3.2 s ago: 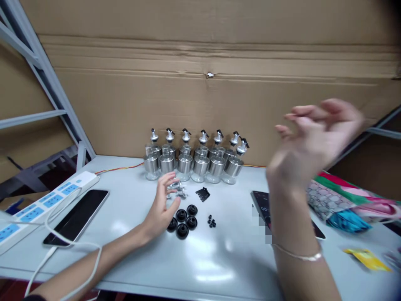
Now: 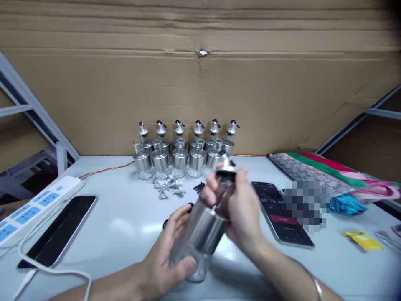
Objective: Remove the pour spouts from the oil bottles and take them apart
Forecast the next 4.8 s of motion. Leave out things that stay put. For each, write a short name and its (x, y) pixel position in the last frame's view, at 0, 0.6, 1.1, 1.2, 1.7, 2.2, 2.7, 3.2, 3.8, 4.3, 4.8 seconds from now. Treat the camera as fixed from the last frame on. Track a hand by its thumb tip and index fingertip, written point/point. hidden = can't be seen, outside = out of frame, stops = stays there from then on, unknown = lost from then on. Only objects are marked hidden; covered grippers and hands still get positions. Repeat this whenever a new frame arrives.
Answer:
glass oil bottle with steel sleeve: (203, 229) (235, 164) (232, 159) stops
silver pour spout body: (226, 164) (251, 131) (255, 127) (260, 131) (196, 224) (200, 219) (201, 221) (199, 223) (197, 223) (194, 221) (196, 219)
black spout lever: hidden (255, 127) (258, 122) (267, 125) (195, 222) (202, 212) (205, 216) (202, 219) (198, 219) hidden hidden
black ribbed spout stopper: (225, 176) (247, 137) hidden hidden hidden hidden hidden hidden hidden hidden hidden
left hand: (196, 259)/(191, 207) outside outside/(236, 291) outside/(227, 261) (211, 276)/(206, 266) (210, 274)/(209, 265) (211, 277)/(209, 269) (213, 275)/(213, 265) (213, 277)/(214, 263) (213, 276)/(215, 257) (213, 280)/(215, 252)
right hand: (243, 158)/(217, 167) (255, 128)/(249, 137) (253, 129)/(249, 131) (252, 139)/(247, 138) (190, 231)/(189, 215) (195, 227)/(200, 213) (197, 227)/(198, 216) (196, 230)/(195, 216) (195, 233)/(193, 218) (193, 230)/(186, 211) (194, 230)/(189, 203)

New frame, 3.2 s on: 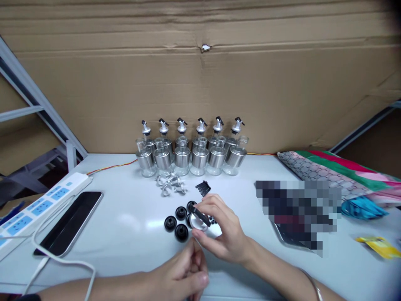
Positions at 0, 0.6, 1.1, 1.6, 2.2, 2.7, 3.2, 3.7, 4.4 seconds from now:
silver pour spout body: (199, 221) (197, 221) (194, 219) (196, 217) (194, 225) (190, 223) (191, 212) (193, 229) (186, 235)
black spout lever: (202, 217) (198, 217) hidden hidden (202, 220) (202, 219) (201, 209) (205, 197) (209, 186)
left hand: (210, 272)/(213, 262) (210, 273)/(214, 261) (211, 273)/(215, 255) (210, 276)/(215, 250) (210, 271)/(210, 257) (188, 225)/(201, 214) (194, 217)/(197, 215) (201, 242)/(194, 237) (193, 246)/(188, 233)
right hand: (195, 227)/(194, 214) (193, 230)/(192, 216) (193, 227)/(185, 209) (193, 227)/(188, 201) (187, 242)/(189, 209) (188, 238)/(192, 209) (195, 222)/(191, 198) (199, 226)/(192, 215) (213, 185)/(212, 189)

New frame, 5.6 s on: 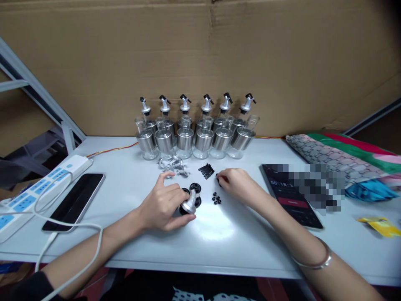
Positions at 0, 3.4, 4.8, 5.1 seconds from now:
silver pour spout body: (189, 202) (186, 198) (188, 194) (188, 195)
left hand: (194, 212)/(189, 203) (181, 200)/(186, 198) (184, 189)/(189, 191) (185, 192)/(189, 192)

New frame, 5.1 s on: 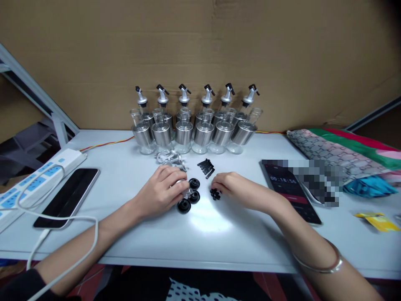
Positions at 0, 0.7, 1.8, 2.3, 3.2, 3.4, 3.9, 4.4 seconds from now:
silver pour spout body: (186, 191) (187, 193) (187, 191) (181, 189) (194, 185) (194, 187) (188, 187) (186, 186)
left hand: (184, 188)/(188, 188) (185, 189)/(187, 189) (184, 186)/(189, 187) (182, 195)/(184, 190) (203, 192)/(204, 175) (202, 193)/(204, 178) (199, 198)/(201, 179) (195, 193)/(197, 182)
right hand: (217, 185)/(212, 193) (219, 200)/(209, 193) (215, 192)/(210, 193) (205, 187)/(203, 180) (200, 180)/(205, 190) (199, 180)/(205, 193) (198, 192)/(196, 191) (198, 197)/(199, 189)

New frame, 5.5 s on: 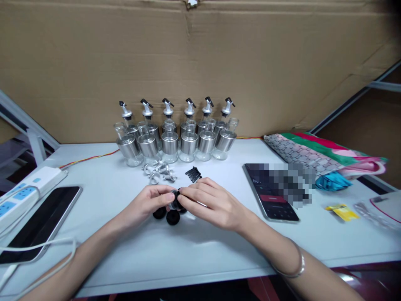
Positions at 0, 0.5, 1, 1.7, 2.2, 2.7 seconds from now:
silver pour spout body: (171, 200) (171, 192) (153, 168) hidden hidden hidden
black ribbed spout stopper: (179, 200) (182, 192) (185, 183) (192, 193) (192, 204) (191, 207)
left hand: (177, 196)/(181, 200) (178, 199)/(178, 185) (157, 171)/(152, 171) (173, 204)/(175, 180) (183, 225)/(189, 192) (182, 219)/(186, 195)
right hand: (188, 203)/(180, 202) (186, 197)/(180, 191) (194, 184)/(184, 184) (193, 196)/(185, 193) (200, 204)/(191, 204) (199, 208)/(188, 210)

